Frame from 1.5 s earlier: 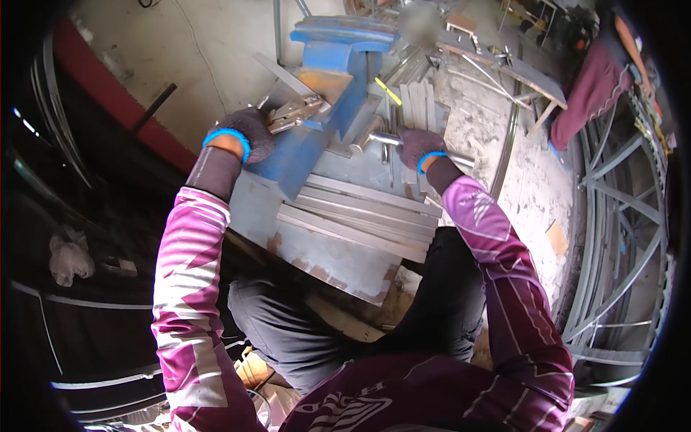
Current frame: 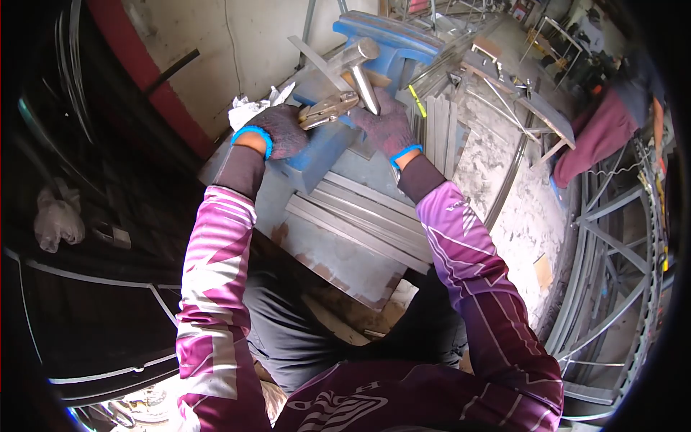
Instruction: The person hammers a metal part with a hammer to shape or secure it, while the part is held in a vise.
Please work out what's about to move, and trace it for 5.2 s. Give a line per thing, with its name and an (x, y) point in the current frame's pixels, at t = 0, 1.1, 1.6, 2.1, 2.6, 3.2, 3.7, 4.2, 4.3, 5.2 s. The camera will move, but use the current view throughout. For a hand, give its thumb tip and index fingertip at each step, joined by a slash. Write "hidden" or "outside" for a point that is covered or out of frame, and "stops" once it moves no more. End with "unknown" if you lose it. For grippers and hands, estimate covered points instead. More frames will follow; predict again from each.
steel hammer: (365, 89) (406, 106) (488, 122) (467, 119) (458, 122) (446, 74) (403, 82) (401, 108) (411, 120) (428, 145)
flat metal strip: (323, 68) (343, 90) (345, 91) (345, 90) (345, 91) (346, 90) (343, 87) (351, 92) (356, 97) (367, 113)
left hand: (300, 133)/(292, 127) (297, 129)/(286, 121) (300, 131)/(288, 119) (301, 130)/(288, 118) (299, 129)/(286, 122) (291, 121)/(289, 110) (292, 123)/(291, 114) (297, 129)/(283, 123) stops
right hand: (353, 113)/(362, 98) (396, 130)/(402, 118) (469, 132)/(473, 116) (447, 135)/(452, 123) (440, 139)/(444, 125) (398, 58)/(405, 39) (387, 107)/(398, 98) (382, 122)/(387, 119) (391, 132)/(397, 127) (411, 146)/(413, 156)

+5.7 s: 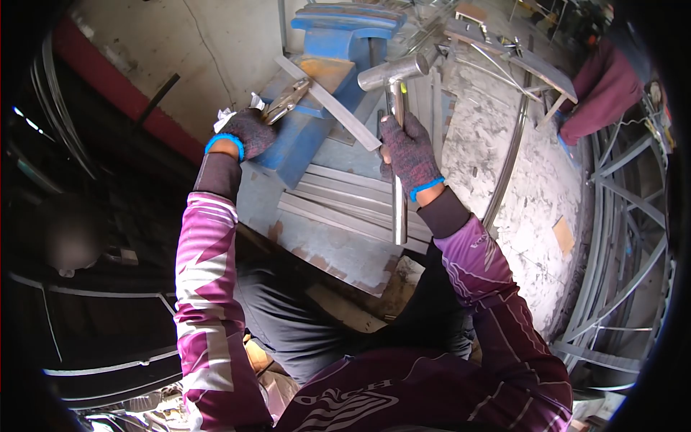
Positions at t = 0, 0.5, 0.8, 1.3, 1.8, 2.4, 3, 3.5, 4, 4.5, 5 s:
steel hammer: (397, 114) (336, 51) (328, 52) (371, 106) (386, 123) (388, 144) (390, 143) (392, 142) (396, 135) (353, 71) (350, 74)
flat metal strip: (328, 102) (327, 100) (325, 100) (318, 95) (334, 109) (344, 132) stops
left hand: (267, 128)/(258, 124) (258, 127)/(257, 118) (256, 125)/(256, 113) (263, 128)/(255, 124) (266, 130)/(256, 125) (251, 129)/(246, 121) (254, 116)/(252, 110) stops
right hand: (383, 118)/(387, 134) (325, 75)/(337, 72) (329, 83)/(325, 63) (352, 128)/(367, 125) (370, 147)/(377, 139) (377, 173)/(380, 160) (380, 166)/(383, 161) (383, 165)/(385, 161) (387, 155)/(395, 161) (341, 89)/(356, 96) (343, 86)/(356, 95)

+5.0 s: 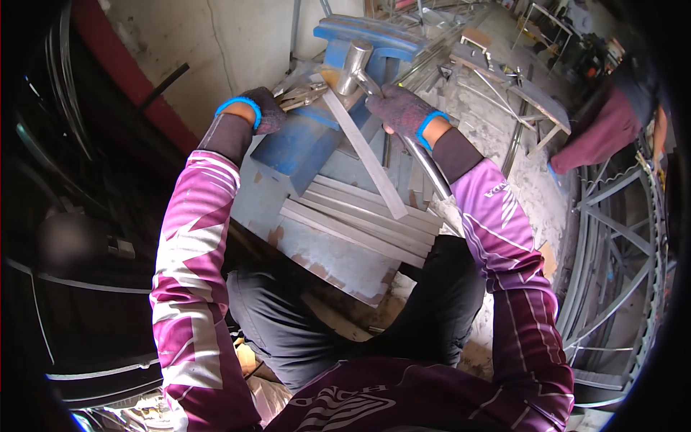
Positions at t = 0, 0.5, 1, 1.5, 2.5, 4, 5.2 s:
steel hammer: (374, 92) (374, 91) (374, 90) (377, 93) (386, 118) (394, 156) (353, 68)
flat metal strip: (361, 147) (362, 148) (361, 146) (362, 148) (362, 147) (372, 167) (369, 161)
left hand: (273, 119)/(268, 113) (270, 115)/(265, 109) (264, 131)/(263, 124) (278, 128)/(272, 128) (276, 120)/(269, 115) (279, 123)/(269, 118) (271, 110)/(269, 103)
right hand: (367, 103)/(376, 113) (367, 104)/(379, 107) (367, 104)/(380, 106) (369, 105)/(380, 111) (371, 137)/(382, 129) (381, 181)/(388, 175) (348, 79)/(360, 65)

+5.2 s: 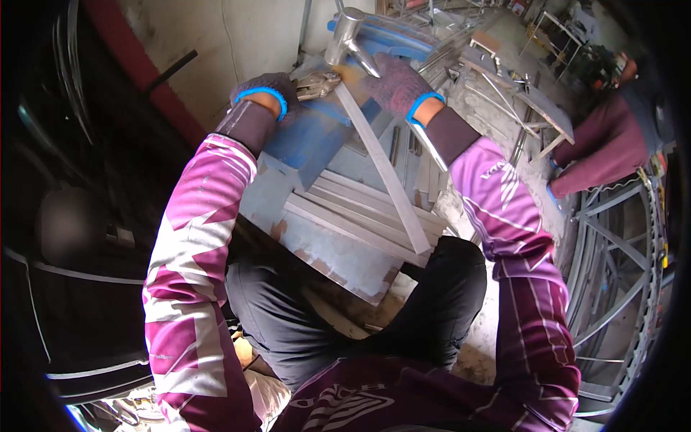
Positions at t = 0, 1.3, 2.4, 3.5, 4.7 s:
steel hammer: (369, 65) (454, 129) (405, 166) (398, 165) (398, 165)
locking pliers: (314, 85) (317, 99) (314, 98) (302, 97) (262, 117)
flat metal strip: (379, 159) (436, 152) hidden hidden hidden
left hand: (282, 101)/(281, 94) (296, 119)/(286, 108) (298, 119)/(284, 106) (288, 128)/(281, 113) (280, 142)/(275, 138)
right hand: (363, 75)/(376, 62) (439, 132)/(445, 126) (404, 176)/(412, 166) (430, 232)/(431, 219) (407, 263)/(409, 246)

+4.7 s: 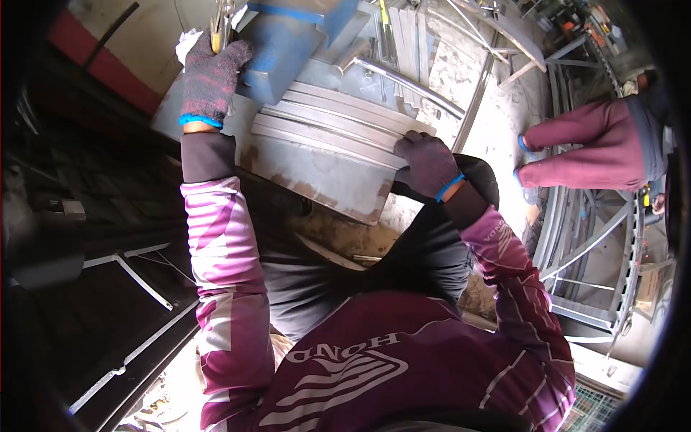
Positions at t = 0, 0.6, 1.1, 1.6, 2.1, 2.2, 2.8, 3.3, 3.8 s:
locking pliers: (221, 22) (223, 11) (220, 8) (224, 8) (229, 10) (232, 10) (287, 1) (286, 7) outside
flat metal strip: (340, 123) (378, 122) outside (300, 0) outside outside stops
left hand: (243, 44)/(237, 44) (244, 49)/(236, 32) (242, 47)/(234, 31) (244, 48)/(235, 30) (245, 51)/(236, 29) (247, 50)/(237, 28) (267, 30)/(261, 21) (260, 32)/(254, 25) (263, 18)/(255, 12)
right hand: (401, 173)/(402, 153) (471, 126)/(465, 120) outside (343, 31)/(332, 17) (320, 19)/outside (322, 16)/outside outside stops

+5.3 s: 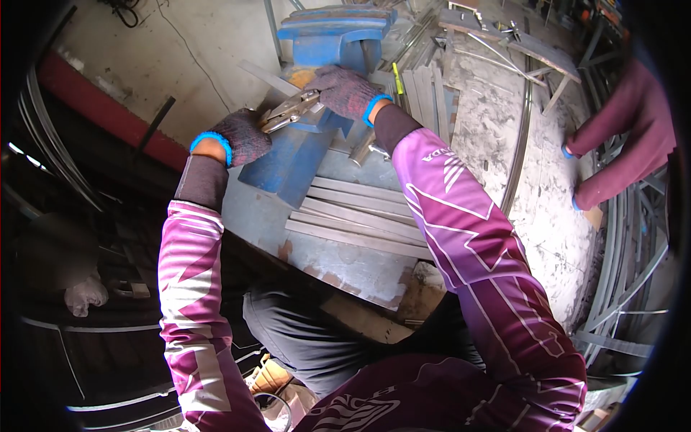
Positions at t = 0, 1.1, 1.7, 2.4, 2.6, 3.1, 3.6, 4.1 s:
steel hammer: (380, 151) (393, 154) (382, 90) (336, 77) (341, 80) (329, 90) (372, 116) (439, 147)
flat metal strip: (280, 84) (279, 88) (269, 87) (262, 87) (270, 84) (271, 85) (294, 90) (296, 91)
left hand: (260, 140)/(256, 131) (260, 138)/(258, 129) (259, 137)/(258, 129) (263, 141)/(262, 131) (275, 141)/(272, 133) (266, 143)/(260, 135) (271, 141)/(261, 139) (268, 142)/(261, 141)
right hand: (322, 100)/(309, 94) (407, 160)/(404, 146) (385, 103)/(392, 110) (330, 98)/(343, 86) (332, 100)/(340, 85) (318, 105)/(326, 104) (353, 126)/(361, 127) (423, 159)/(427, 157)

